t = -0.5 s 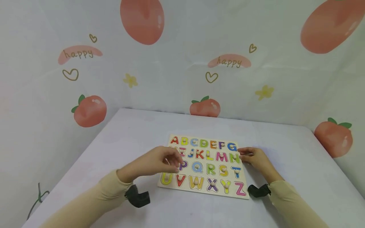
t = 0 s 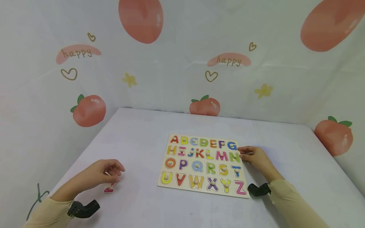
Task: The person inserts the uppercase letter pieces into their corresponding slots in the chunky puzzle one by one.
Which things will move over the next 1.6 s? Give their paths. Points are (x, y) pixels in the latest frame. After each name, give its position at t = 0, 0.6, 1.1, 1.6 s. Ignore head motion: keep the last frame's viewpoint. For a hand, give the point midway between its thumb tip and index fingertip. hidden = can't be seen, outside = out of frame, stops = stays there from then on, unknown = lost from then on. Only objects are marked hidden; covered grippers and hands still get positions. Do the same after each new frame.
pink letter Z puzzle piece: (109, 188) (110, 186) (160, 162) (224, 186)
left hand: (119, 178) (108, 189) (159, 166) (225, 187)

